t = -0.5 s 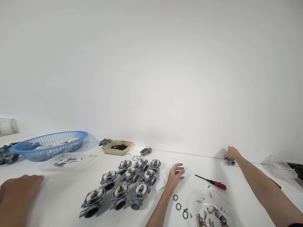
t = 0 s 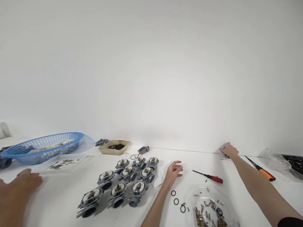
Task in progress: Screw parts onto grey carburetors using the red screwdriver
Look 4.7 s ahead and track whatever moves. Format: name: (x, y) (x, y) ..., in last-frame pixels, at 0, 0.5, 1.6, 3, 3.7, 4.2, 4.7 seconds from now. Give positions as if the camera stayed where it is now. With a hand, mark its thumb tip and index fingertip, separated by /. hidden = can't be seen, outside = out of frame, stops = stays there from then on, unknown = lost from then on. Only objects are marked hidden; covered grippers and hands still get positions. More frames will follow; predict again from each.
assembled grey carburetor: (225, 151) (226, 150) (219, 154) stops
grey carburetor bowl cover: (144, 149) (144, 149) (145, 148) (203, 173) (208, 173) (208, 170) (203, 171)
grey carburetor body: (153, 163) (153, 163) (153, 163) (153, 163) (172, 164) (187, 165) (197, 176)
left hand: (183, 164)/(182, 162) (183, 165)/(182, 163) (144, 151)/(145, 147) (202, 165)/(199, 173) (153, 161)/(154, 158) (186, 168)/(186, 162) (197, 181)/(199, 168)
right hand: (220, 148)/(227, 146) (221, 148)/(229, 146) (228, 171)/(229, 167) unknown

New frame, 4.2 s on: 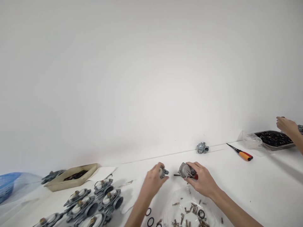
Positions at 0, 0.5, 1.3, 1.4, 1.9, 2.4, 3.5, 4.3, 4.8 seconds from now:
red screwdriver: (187, 176) (187, 176) (187, 176) (187, 176) (187, 176) (187, 176) (187, 176) (191, 175) (193, 175)
grey carburetor bowl cover: (186, 171) (180, 174) (178, 176) (178, 176) (177, 177) (175, 176) (179, 172) (176, 177) (175, 176)
grey carburetor body: (162, 172) (174, 182) (171, 180) stops
left hand: (164, 176)/(163, 170) (179, 187)/(179, 171) (178, 184)/(176, 172) (178, 184)/(176, 174) (177, 186)/(179, 170) (178, 186)/(179, 175) (180, 186)/(180, 174) (182, 191)/(178, 167) (181, 186)/(175, 167)
right hand: (187, 178)/(184, 165) (182, 180)/(181, 169) (178, 185)/(177, 167) (178, 185)/(177, 169) (185, 187)/(174, 173) (183, 184)/(171, 176) (183, 180)/(180, 174) (181, 181)/(175, 178) (194, 175)/(191, 172)

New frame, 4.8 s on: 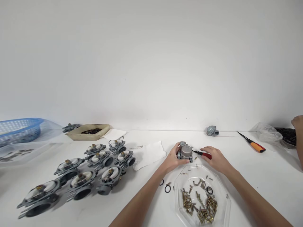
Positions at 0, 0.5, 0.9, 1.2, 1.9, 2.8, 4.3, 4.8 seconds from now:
red screwdriver: (203, 154) (213, 141) (218, 155) (214, 160) (216, 151) (209, 151) (206, 170) (208, 156)
right hand: (203, 154)/(200, 150) (219, 139)/(218, 137) (223, 139)/(223, 144) (217, 143)/(218, 151) (225, 135)/(225, 141) (215, 137)/(216, 145) (205, 148)/(211, 157) (214, 138)/(217, 148)

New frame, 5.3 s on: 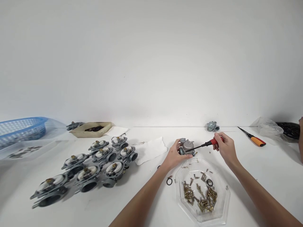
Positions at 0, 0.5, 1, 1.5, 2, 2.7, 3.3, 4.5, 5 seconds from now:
red screwdriver: (206, 144) (206, 144) (206, 143) (205, 145) (207, 142) (205, 158) (204, 158) (213, 144) (215, 139)
left hand: (193, 156)/(184, 139) (193, 156)/(185, 139) (193, 156)/(185, 139) (192, 156)/(184, 139) (190, 157)/(184, 140) (188, 150)/(185, 139) (188, 149)/(185, 139) (187, 150)/(184, 136) (184, 145)/(186, 139)
right hand: (214, 132)/(215, 141) (215, 132)/(215, 139) (215, 132)/(215, 139) (214, 133)/(213, 139) (216, 134)/(216, 137) (209, 140)/(208, 146) (208, 141)/(206, 145) (223, 129)/(220, 133) (228, 127)/(225, 131)

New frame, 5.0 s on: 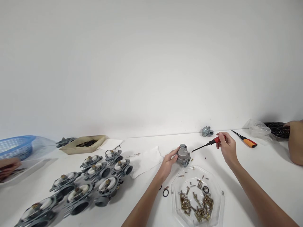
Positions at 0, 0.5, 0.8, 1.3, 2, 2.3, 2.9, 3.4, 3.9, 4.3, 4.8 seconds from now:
red screwdriver: (208, 144) (207, 145) (207, 145) (206, 144) (205, 129) (193, 134) stops
left hand: (179, 153)/(181, 146) (179, 152)/(181, 147) (179, 152)/(182, 147) (179, 152)/(182, 147) (186, 162)/(182, 145) stops
right hand: (219, 132)/(217, 136) (215, 133)/(214, 137) (216, 134)/(214, 137) (214, 134)/(213, 138) (206, 113)/(207, 114) (193, 123)/(191, 122) (191, 126)/(188, 123) (192, 125)/(189, 122) stops

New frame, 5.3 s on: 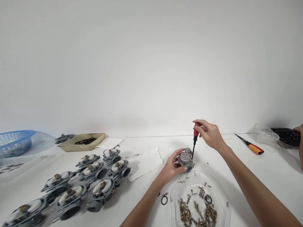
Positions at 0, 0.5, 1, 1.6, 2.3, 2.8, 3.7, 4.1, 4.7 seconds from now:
right hand: (196, 127)/(193, 124) (195, 127)/(192, 125) (192, 133)/(189, 126) (193, 131)/(194, 126) (196, 129)/(194, 126) (195, 128)/(196, 125) (194, 131)/(195, 124) (193, 131)/(197, 124) (196, 130)/(198, 123)

